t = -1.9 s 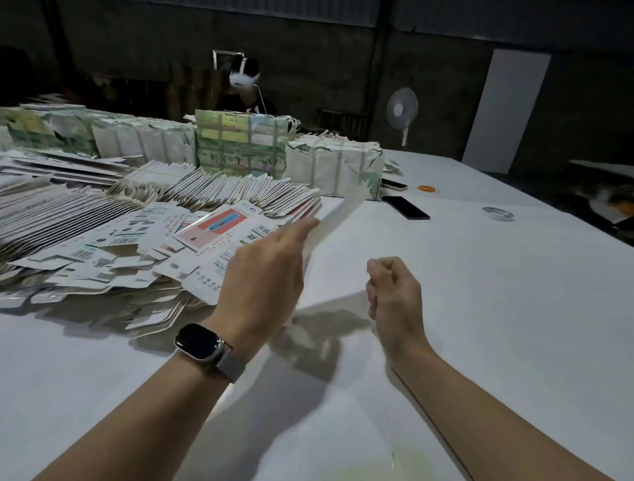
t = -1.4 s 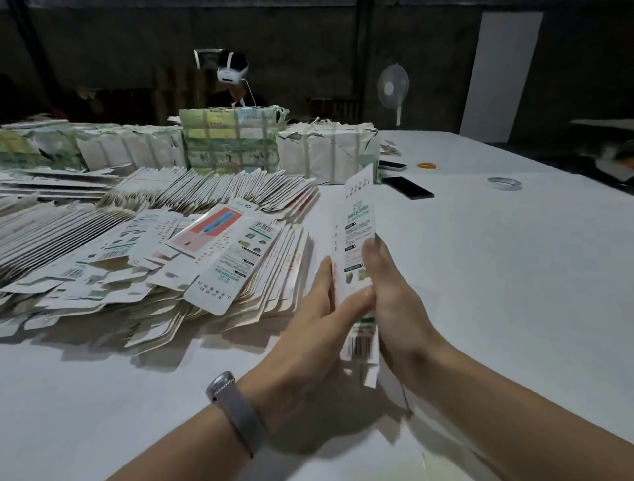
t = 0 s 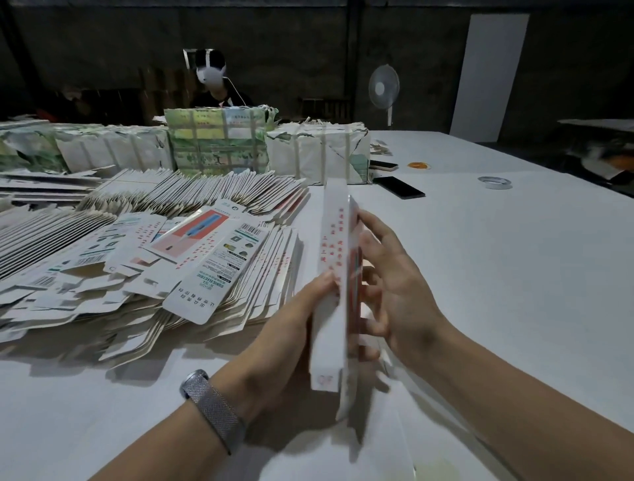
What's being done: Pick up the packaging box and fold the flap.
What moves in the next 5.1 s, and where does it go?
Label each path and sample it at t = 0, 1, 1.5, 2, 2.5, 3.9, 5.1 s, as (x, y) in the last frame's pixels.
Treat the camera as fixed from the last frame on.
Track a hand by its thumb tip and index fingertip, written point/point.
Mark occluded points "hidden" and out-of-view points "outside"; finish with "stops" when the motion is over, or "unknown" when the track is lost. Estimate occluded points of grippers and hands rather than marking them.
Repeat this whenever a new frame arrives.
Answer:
toothbrush packaging box: (337, 293) (361, 294) (350, 319) (350, 323) (359, 339) (366, 350) (361, 339)
left hand: (367, 278)/(369, 294) (352, 257)/(361, 259) (330, 264)/(321, 209) (331, 246)/(323, 210) (342, 245)/(338, 223) (359, 264)/(354, 215) (342, 251)/(336, 225)
right hand: (354, 234)/(352, 208) (366, 240)/(368, 199) (349, 254)/(356, 200) (347, 259)/(346, 214) (354, 252)/(363, 222) (363, 228)/(357, 238) (352, 229)/(347, 225)

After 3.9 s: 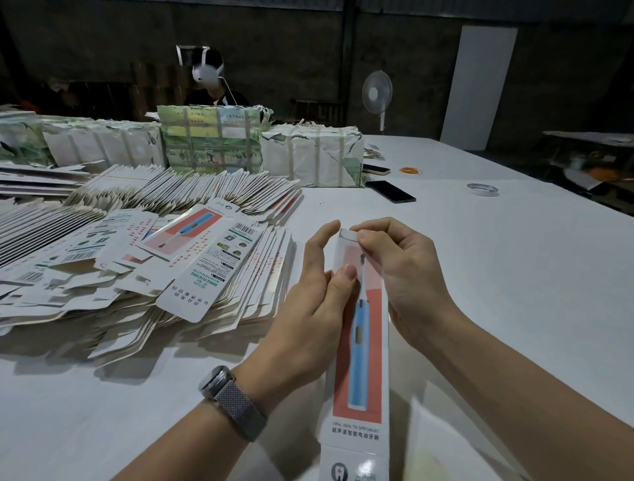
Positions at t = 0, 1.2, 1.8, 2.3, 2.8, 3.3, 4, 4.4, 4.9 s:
toothbrush packaging box: (359, 349) (353, 339) (349, 327) (474, 318) (617, 339) outside hidden hidden hidden
toothbrush packaging box: (212, 269) (212, 269) (212, 269) (212, 269) hidden hidden (317, 224) (301, 253) (299, 276)
left hand: (354, 265)/(350, 217) (337, 252)/(332, 226) (318, 237)/(327, 206) (283, 256)/(285, 235) unknown
right hand: (358, 231)/(352, 239) (347, 231)/(342, 227) (321, 267)/(334, 214) (439, 276)/(437, 248) unknown

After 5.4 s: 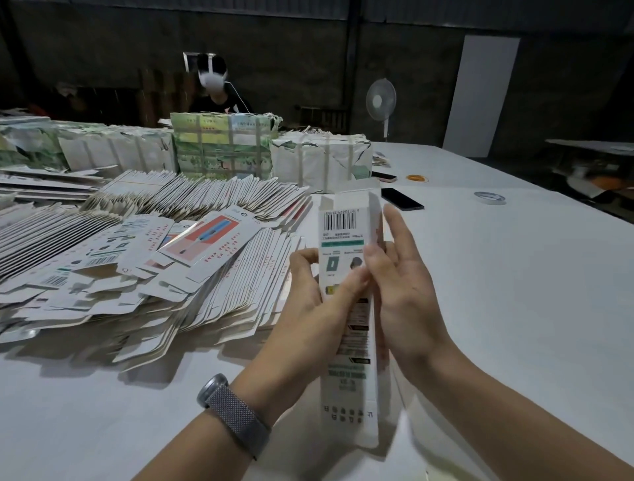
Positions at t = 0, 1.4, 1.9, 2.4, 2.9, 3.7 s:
toothbrush packaging box: (350, 312) (362, 374) (369, 379) (379, 380) (373, 383) (382, 386)
left hand: (370, 266)/(340, 255) (347, 271)/(349, 238) (363, 281)/(360, 248) (364, 282)/(364, 242) (361, 284)/(359, 246) (380, 286)/(365, 234)
right hand: (367, 242)/(372, 200) (368, 265)/(362, 249) (364, 261)/(359, 256) (369, 254)/(363, 257) (367, 259)/(360, 262) (374, 248)/(372, 260)

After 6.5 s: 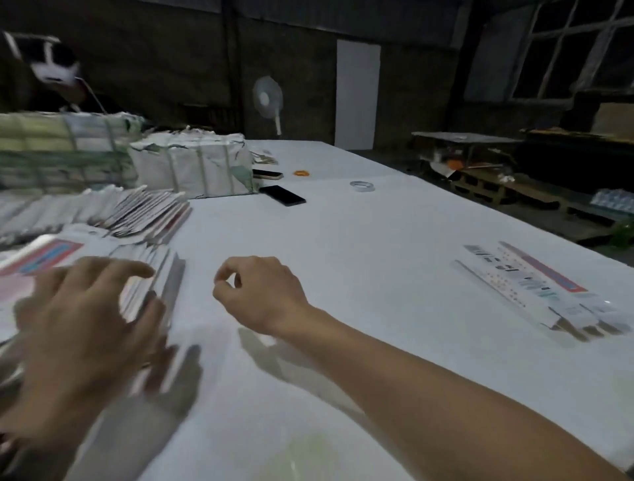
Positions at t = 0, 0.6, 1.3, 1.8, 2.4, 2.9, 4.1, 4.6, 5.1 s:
toothbrush packaging box: (35, 263) (50, 273) (221, 229) (196, 280) (211, 325) (229, 328) (241, 371) stops
left hand: (160, 305)/(147, 283) (94, 308)/(72, 271) (152, 293)/(127, 238) (115, 266)/(181, 262) (164, 290)/(200, 280) (179, 291)/(163, 249) (176, 304)/(172, 262) (166, 294)/(174, 287) (165, 286)/(171, 282)
right hand: (217, 283)/(213, 283) (165, 306)/(143, 316) (202, 232)/(229, 223) (136, 288)/(160, 267) (167, 314)/(177, 288) (192, 312)/(180, 279) (199, 302)/(192, 260) (200, 305)/(193, 277) (203, 302)/(189, 279)

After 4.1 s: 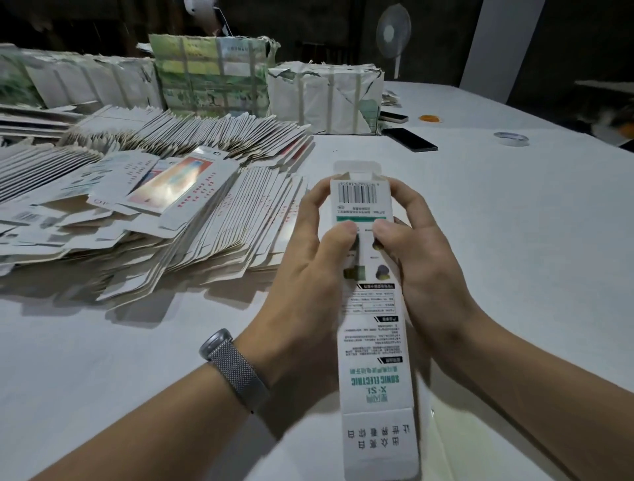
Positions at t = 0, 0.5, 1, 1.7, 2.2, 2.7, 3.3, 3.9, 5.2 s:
toothbrush packaging box: (369, 312) (397, 298) (387, 277) (384, 302) (403, 300) (398, 310) (393, 318) (414, 326) (426, 336)
left hand: (350, 224)/(351, 178) (353, 209)/(354, 205) (352, 200)/(355, 198) (358, 214)/(347, 202) (371, 216)/(369, 211) (370, 221)/(367, 217) (364, 222)/(368, 231) (377, 231)/(378, 220) (406, 233)/(376, 223)
right hand: (372, 227)/(366, 181) (377, 231)/(370, 199) (384, 227)/(372, 199) (381, 220)/(394, 190) (396, 199)/(380, 210) (382, 215)/(372, 220) (368, 227)/(370, 233) (375, 219)/(376, 221) (361, 230)/(384, 239)

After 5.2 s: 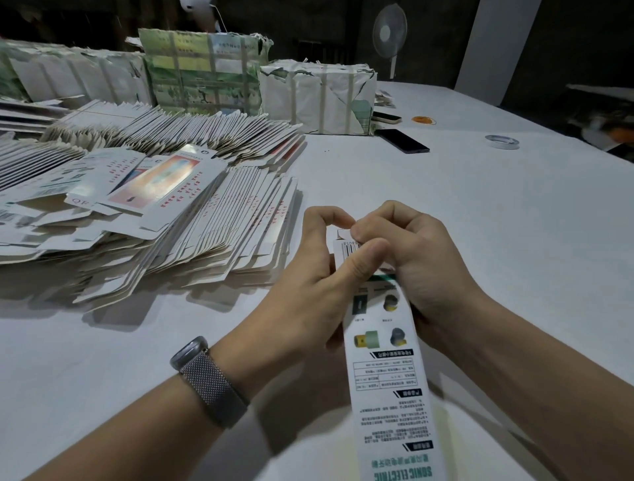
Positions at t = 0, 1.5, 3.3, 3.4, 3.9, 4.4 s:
toothbrush packaging box: (382, 357) (355, 347) outside outside hidden hidden
toothbrush packaging box: (160, 183) (160, 183) (160, 183) (160, 183) (161, 179) (228, 194)
left hand: (386, 239)/(358, 228) (348, 210)/(343, 225) (298, 246)/(295, 217) (294, 251)/(279, 216) (277, 212)/(264, 214) (256, 232)/(264, 195)
right hand: (345, 234)/(366, 244) (371, 191)/(378, 235) (540, 233)/(532, 207) (439, 229)/(428, 211) (313, 241)/(301, 242) (332, 232)/(316, 234)

